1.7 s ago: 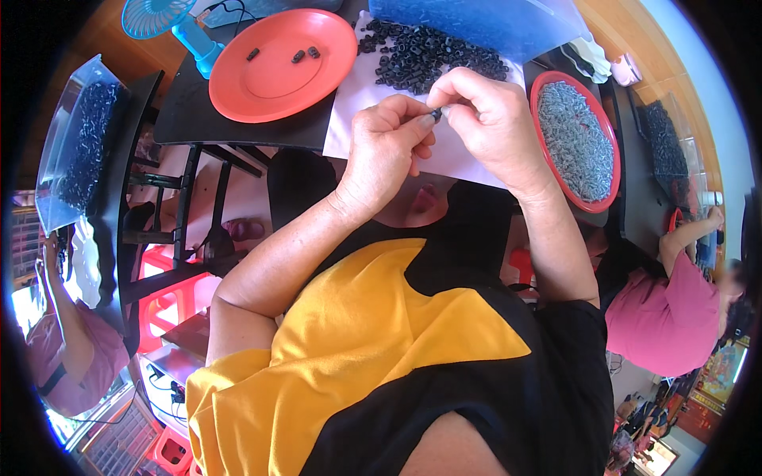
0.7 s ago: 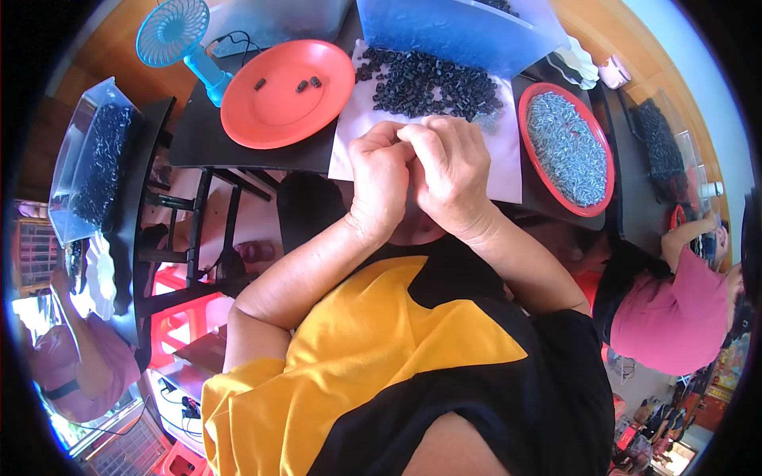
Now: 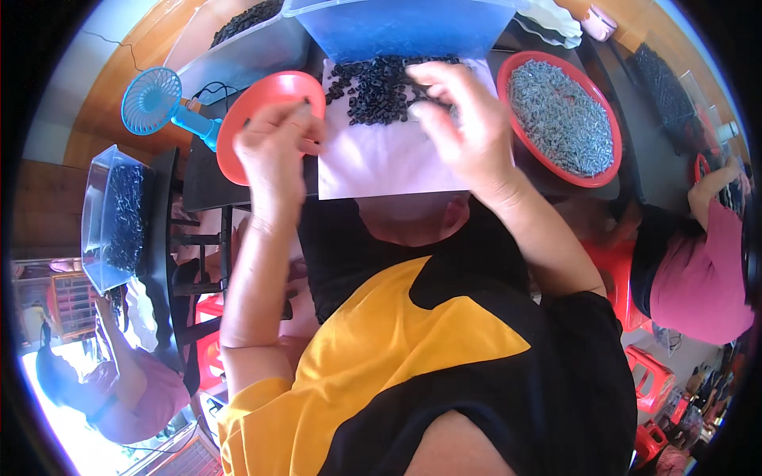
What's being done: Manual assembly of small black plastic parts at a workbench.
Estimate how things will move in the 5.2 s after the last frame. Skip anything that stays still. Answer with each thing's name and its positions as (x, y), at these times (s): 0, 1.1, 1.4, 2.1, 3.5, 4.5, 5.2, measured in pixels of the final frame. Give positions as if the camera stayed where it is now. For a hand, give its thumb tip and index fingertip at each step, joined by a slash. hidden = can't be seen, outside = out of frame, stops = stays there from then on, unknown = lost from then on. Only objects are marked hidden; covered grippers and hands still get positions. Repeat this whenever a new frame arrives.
tiny metal spring: hidden (415, 125) (423, 106) (423, 109) (411, 142) hidden hidden
left hand: (307, 109)/(312, 107) (404, 119)/(414, 127) (362, 84)/(351, 75) (385, 146)/(385, 140) (410, 159)/(409, 150) (412, 145)/(417, 145) (395, 145)/(402, 141)
right hand: (424, 106)/(417, 76) (424, 126)/(423, 116) (427, 112)/(433, 106) (428, 112)/(431, 106) (420, 141)/(418, 135) (425, 153)/(423, 134) (419, 112)/(413, 111)

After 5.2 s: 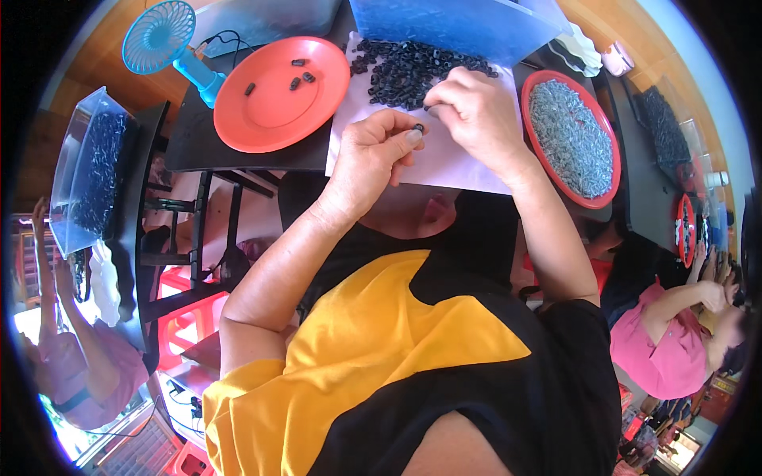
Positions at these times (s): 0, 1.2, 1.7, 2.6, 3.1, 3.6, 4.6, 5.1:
small black plastic housing: (418, 129) (406, 96) (419, 117) (427, 124) (428, 130) (398, 112) (335, 81) (321, 83)
left hand: (417, 131)/(424, 129) (396, 97)/(409, 96) (415, 120)/(419, 119) (423, 130)/(427, 131) (426, 131)/(428, 131) (422, 132)/(422, 140) (332, 91)/(338, 86) (424, 112)/(428, 108)
right hand: (443, 105)/(439, 102) (405, 145)/(405, 138) (430, 106)/(426, 110) (437, 115)/(428, 101) (447, 113)/(431, 109) (424, 134)/(419, 132) (457, 110)/(462, 79) (501, 115)/(506, 111)

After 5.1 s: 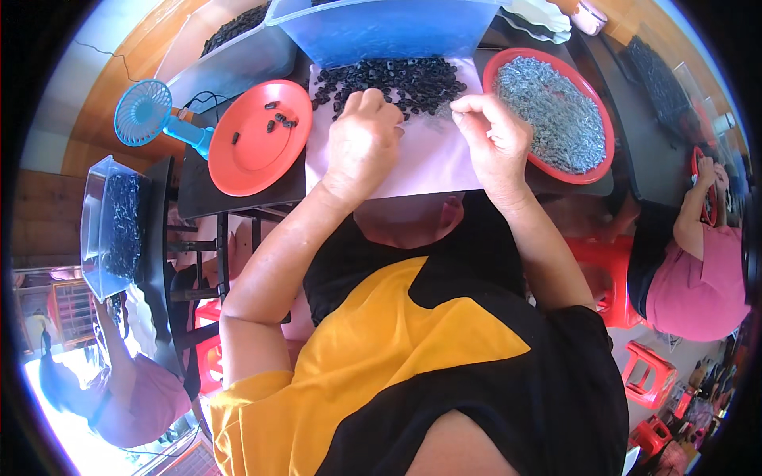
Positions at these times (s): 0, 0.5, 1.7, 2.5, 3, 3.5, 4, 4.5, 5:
small black plastic housing: hidden hidden hidden (379, 147) (374, 150) (390, 148) (399, 147) stops
tiny metal spring: (452, 111) (444, 111) (425, 108) (413, 117) (406, 126) (398, 142) hidden hidden hidden
left hand: (391, 125)/(393, 120) (392, 121)/(390, 116) (366, 88)/(353, 84) (376, 157)/(379, 140) (363, 154)/(371, 142) (381, 154)/(383, 146) (393, 149)/(399, 148) (391, 150)/(397, 152) (393, 156)/(397, 154)
right hand: (460, 109)/(462, 104) (454, 111)/(453, 105) (425, 115)/(434, 110) (416, 122)/(423, 115) (410, 132)/(417, 125) (407, 142)/(407, 135) (407, 152)/(406, 140) (410, 129)/(409, 125) (415, 70)/(406, 69)

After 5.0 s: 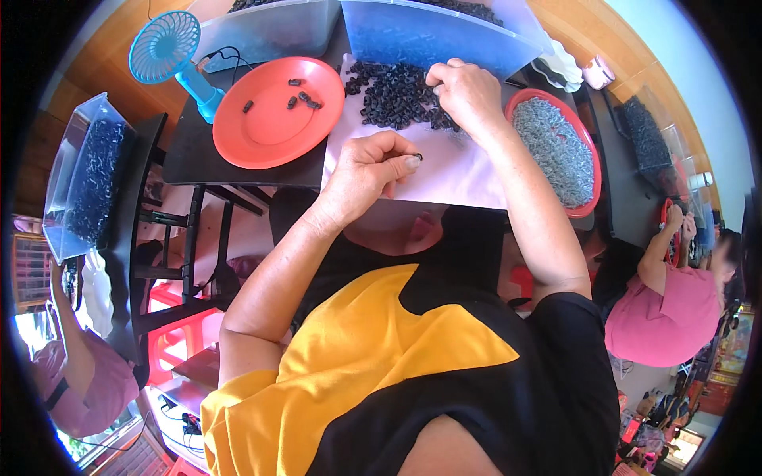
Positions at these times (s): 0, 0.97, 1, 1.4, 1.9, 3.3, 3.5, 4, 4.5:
small black plastic housing: (418, 157) (418, 159) (418, 159) (418, 159) (417, 159) (412, 138) (411, 140) (411, 146) hidden
small black plastic insert: hidden hidden hidden hidden hidden (417, 124) (414, 136) (411, 142) hidden
left hand: (415, 162)/(417, 161) (419, 163)/(415, 164) (419, 164)/(415, 164) (418, 164)/(415, 164) (416, 164)/(414, 163) (407, 138)/(412, 140) (404, 140)/(409, 141) (405, 146)/(408, 149) (407, 148)/(410, 153)
right hand: (442, 86)/(433, 82) (443, 99)/(437, 95) (443, 99)/(437, 96) (441, 98)/(437, 92) (444, 95)/(438, 93) (430, 121)/(431, 121) (423, 133)/(427, 131) (416, 135)/(407, 133) (414, 135)/(415, 133)

